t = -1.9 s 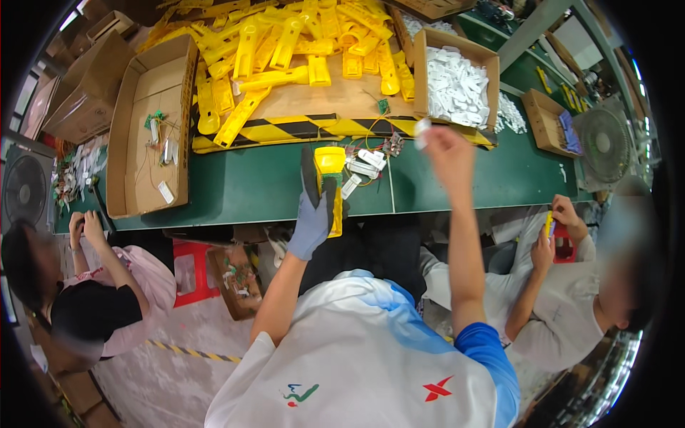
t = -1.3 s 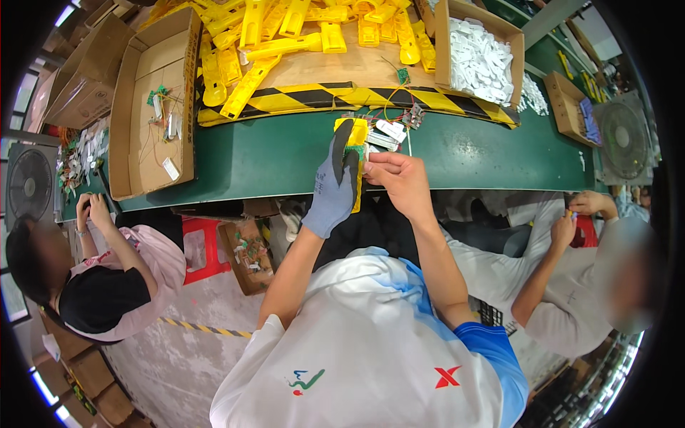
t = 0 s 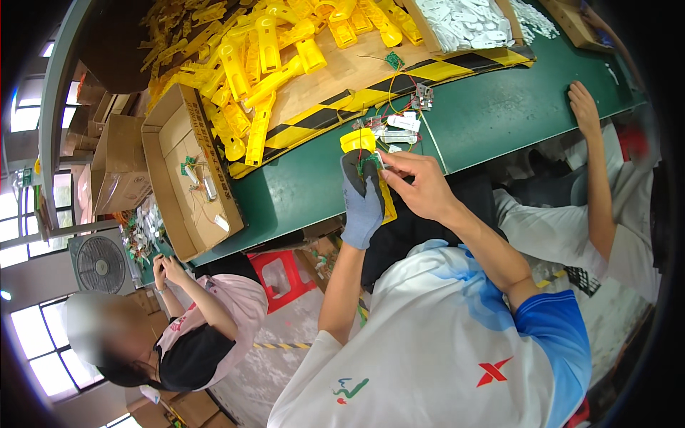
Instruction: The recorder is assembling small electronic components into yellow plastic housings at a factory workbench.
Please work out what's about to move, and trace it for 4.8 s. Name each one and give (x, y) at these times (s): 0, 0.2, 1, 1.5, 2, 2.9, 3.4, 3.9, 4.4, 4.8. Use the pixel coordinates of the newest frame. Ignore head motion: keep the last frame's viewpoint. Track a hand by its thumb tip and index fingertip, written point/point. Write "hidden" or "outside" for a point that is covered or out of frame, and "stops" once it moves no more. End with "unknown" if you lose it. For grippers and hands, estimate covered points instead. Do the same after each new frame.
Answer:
yellow plastic housing: (369, 173) (369, 174) (517, 97) (565, 95) (565, 95) hidden hidden hidden hidden hidden
yellow plastic housing: (310, 55) (310, 55) (310, 55) (307, 52) (327, 101) (429, 149) (340, 152) (368, 185) (372, 171) (348, 142)
green circuit board with wired battery: (394, 61) (394, 61) (394, 61) (394, 61) (385, 42) (450, 170) (431, 177) (428, 163) (420, 208) (433, 190)
left hand: (371, 166)/(366, 156) (371, 164)/(364, 154) (389, 169)/(373, 133) (333, 74)/(324, 57) (313, 134)/(310, 132) (407, 207)/(430, 139) (384, 165)/(352, 126) (394, 194)/(379, 154) (412, 193)/(390, 150) (388, 179)/(364, 134)
right hand: (387, 176)/(378, 155) (387, 175)/(380, 152) (509, 120)/(520, 91) (450, 81)/(451, 71) (385, 52)/(386, 38) (450, 119)/(427, 127) (433, 149)/(427, 158) (421, 150)/(412, 156) (428, 150)/(399, 154) (448, 176)/(418, 155)

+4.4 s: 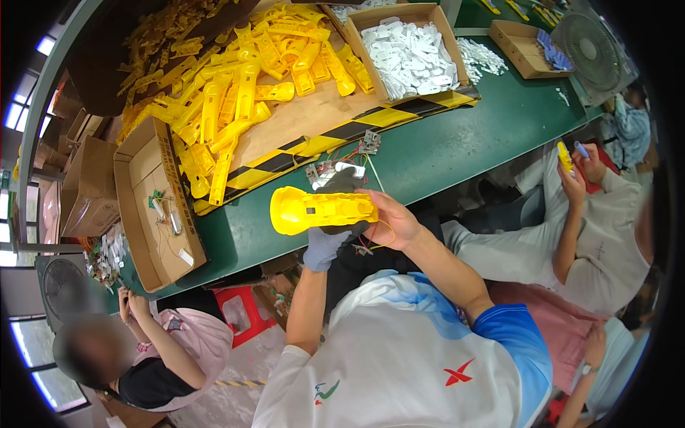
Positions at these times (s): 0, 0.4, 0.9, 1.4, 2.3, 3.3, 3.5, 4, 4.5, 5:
yellow plastic housing: (323, 210) (301, 185) (276, 185) (283, 172) (335, 196) (339, 208) (341, 209) (341, 211) (340, 212) (347, 215)
green circuit board with wired battery: (366, 242) (376, 225) (383, 230) (390, 203) (349, 195) stops
left hand: (360, 229)/(339, 191) (336, 217)/(316, 178) (323, 220)/(294, 174) (299, 204)/(285, 167) (349, 206)/(337, 188) (331, 213)/(340, 194) (330, 212)/(342, 195) (337, 206)/(347, 196) (335, 207)/(343, 204) (339, 209)/(348, 203)
right hand: (372, 190)/(347, 194) (388, 212)/(363, 195) (384, 245)/(378, 222) (395, 201)/(383, 198) (348, 179)/(345, 183) (357, 196)/(348, 185) (358, 197)/(348, 186) (357, 201)/(350, 188) (351, 200)/(356, 204) (357, 199)/(364, 203)

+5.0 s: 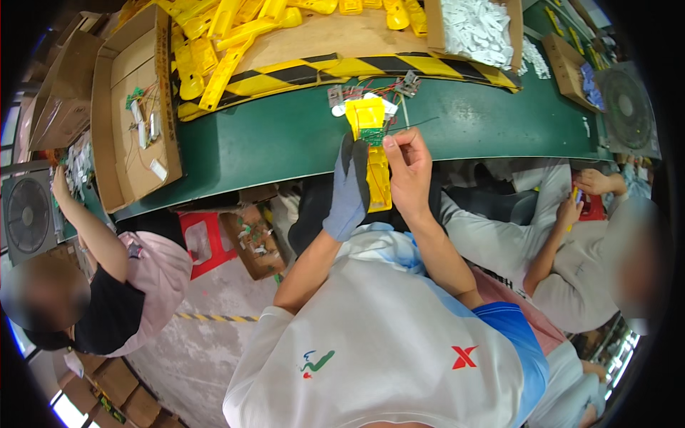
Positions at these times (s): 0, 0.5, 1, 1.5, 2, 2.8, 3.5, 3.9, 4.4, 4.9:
yellow plastic housing: (372, 153) (376, 155) (378, 149) (373, 144) (372, 145) (387, 140) (381, 140) (383, 141) (384, 139) (389, 139)
green circuit board with wired battery: (371, 136) (376, 137) (374, 134) (371, 129) (366, 128) (386, 125) (378, 120) (380, 123) (382, 124) (391, 125)
small white plastic piece: hidden hidden hidden hidden hidden (500, 58) (404, 138) (412, 145) (408, 130) (406, 134)
left hand: (361, 144)/(370, 140) (373, 145)/(374, 136) (377, 145)/(376, 136) (375, 131)/(380, 131) (372, 141)/(372, 134) (390, 141)/(380, 110) (384, 129)/(384, 119) (390, 131)/(389, 119) (392, 134)/(389, 119) (396, 142)/(393, 124)
right hand: (387, 139)/(391, 146) (389, 140)/(393, 148) (392, 137)/(396, 146) (394, 133)/(396, 136) (391, 135)/(391, 138) (500, 58)/(500, 52) (411, 136)/(407, 144) (408, 143)/(411, 145) (404, 138)/(403, 133) (405, 147)/(403, 125)

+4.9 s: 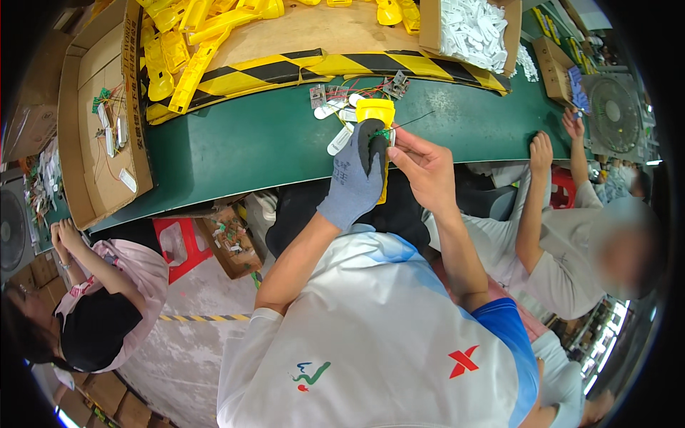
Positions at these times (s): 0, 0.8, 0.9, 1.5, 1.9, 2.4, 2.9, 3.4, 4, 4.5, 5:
yellow plastic housing: (378, 150) (375, 154) (376, 153) (454, 142) (521, 104) (543, 127) hidden hidden hidden hidden hidden
yellow plastic housing: (389, 11) (389, 11) (389, 11) (389, 11) outside (300, 17) (288, 211) (353, 142) (367, 155) (353, 161) (349, 154)
green circuit board with wired battery: (381, 135) (381, 140) (381, 139) (455, 141) (523, 104) (545, 116) hidden hidden hidden hidden hidden
green circuit board with wired battery: (396, 86) (396, 86) (396, 86) (396, 86) (396, 86) (396, 86) (400, 57) (424, 167) (432, 121) (373, 177) (393, 205)
left hand: (381, 147)/(379, 127) (377, 151)/(378, 133) (377, 151)/(379, 133) (383, 195)/(394, 152) (392, 13)/outside (265, 48)/(248, 30) (249, 174)/(285, 142) (327, 93)/(370, 70) (364, 130)/(362, 109) (343, 159)/(327, 96) (288, 135)/(305, 87)
right hand: (391, 152)/(389, 128) (387, 154)/(385, 135) (386, 156)/(386, 135) (454, 163)/(456, 128) (510, 104)/(527, 103) (421, 103)/(427, 86) (397, 70)/(400, 47) (428, 173)/(431, 134) (454, 113)/(425, 112) (367, 174)/(364, 178) (388, 178)/(359, 149)

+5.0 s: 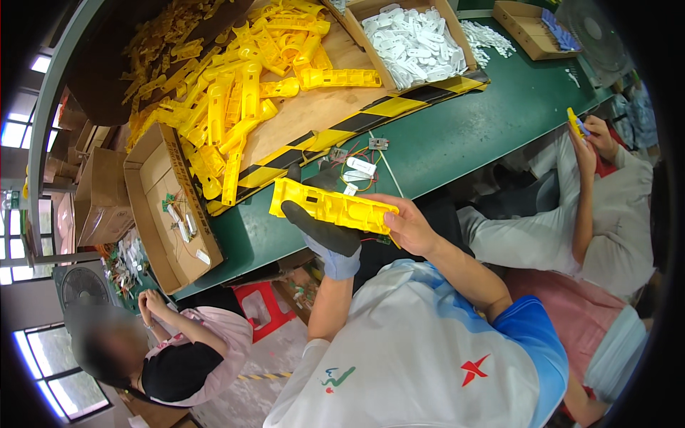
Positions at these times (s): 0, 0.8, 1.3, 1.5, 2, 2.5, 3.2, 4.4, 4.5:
yellow plastic housing: (334, 209) (263, 185) (343, 203) (339, 208) (344, 209) (339, 205) (360, 207) (363, 199) (364, 200)
green circuit board with wired battery: (392, 235) (408, 212) (358, 178) (350, 178) (358, 199) (357, 200) (356, 187) (364, 184) (365, 184)
left hand: (285, 209)/(296, 171) (214, 186)/(235, 156) (347, 187)/(335, 170) (344, 191)/(336, 177) (348, 193)/(343, 182) (347, 198)/(333, 182) (331, 181)/(353, 177) (355, 186)/(359, 176) (354, 187)/(355, 176)
right hand: (380, 215)/(357, 199) (409, 224)/(396, 201) (356, 177)/(360, 187) (353, 179)/(355, 188) (363, 203)/(361, 195) (365, 205)/(365, 198) (368, 188)/(368, 185) (374, 184)/(376, 183) (372, 184)/(374, 185)

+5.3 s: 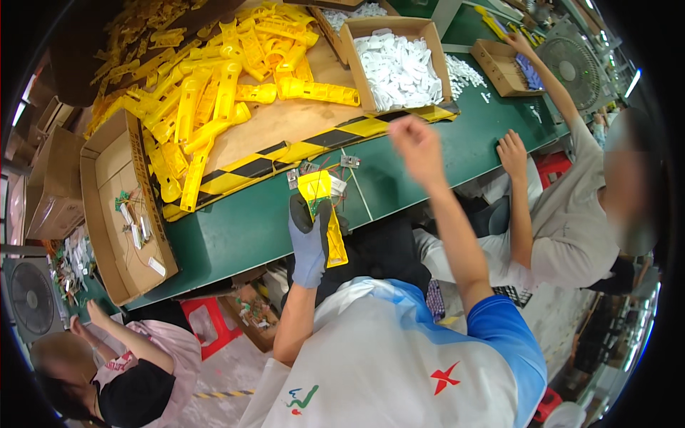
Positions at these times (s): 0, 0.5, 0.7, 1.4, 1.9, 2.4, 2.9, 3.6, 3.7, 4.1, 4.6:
yellow plastic housing: (324, 217) (317, 228) (306, 234) (302, 224) (301, 219) (321, 209) (451, 155) (530, 150) (530, 150) hidden hidden
green circuit board with wired battery: (320, 205) (317, 214) (314, 215) (312, 215) (310, 208) (326, 203) (449, 146) (520, 135) (520, 135) hidden hidden
green circuit board with wired battery: (350, 162) (350, 162) (350, 162) (350, 162) (350, 162) (350, 162) (350, 162) (333, 166) (330, 166) (366, 133) (356, 87)
green circuit board with wired battery: (293, 178) (293, 178) (293, 178) (293, 178) (293, 178) (293, 178) (293, 178) (293, 178) (293, 178) (331, 180) (376, 178)
small white plastic piece: hidden (403, 91) (368, 154) (343, 190) (339, 197) (345, 199) hidden hidden hidden hidden hidden
left hand: (328, 200)/(321, 196) (329, 199)/(320, 185) (332, 196)/(322, 176) (336, 205)/(329, 191) (335, 205)/(327, 194) (344, 209)/(337, 195) (349, 222)/(328, 189) (317, 220)/(309, 206) (318, 220)/(310, 206) (309, 215)/(302, 203) (309, 214)/(300, 198)
right hand: (388, 131)/(389, 132) (399, 94)/(407, 92) (373, 161)/(373, 161) (348, 208)/(343, 192) (345, 210)/(339, 188) (353, 217)/(346, 191) (452, 164)/(457, 140) (343, 188)/(327, 184) (340, 189)/(326, 186) (373, 130)/(379, 127) (370, 57)/(367, 49)

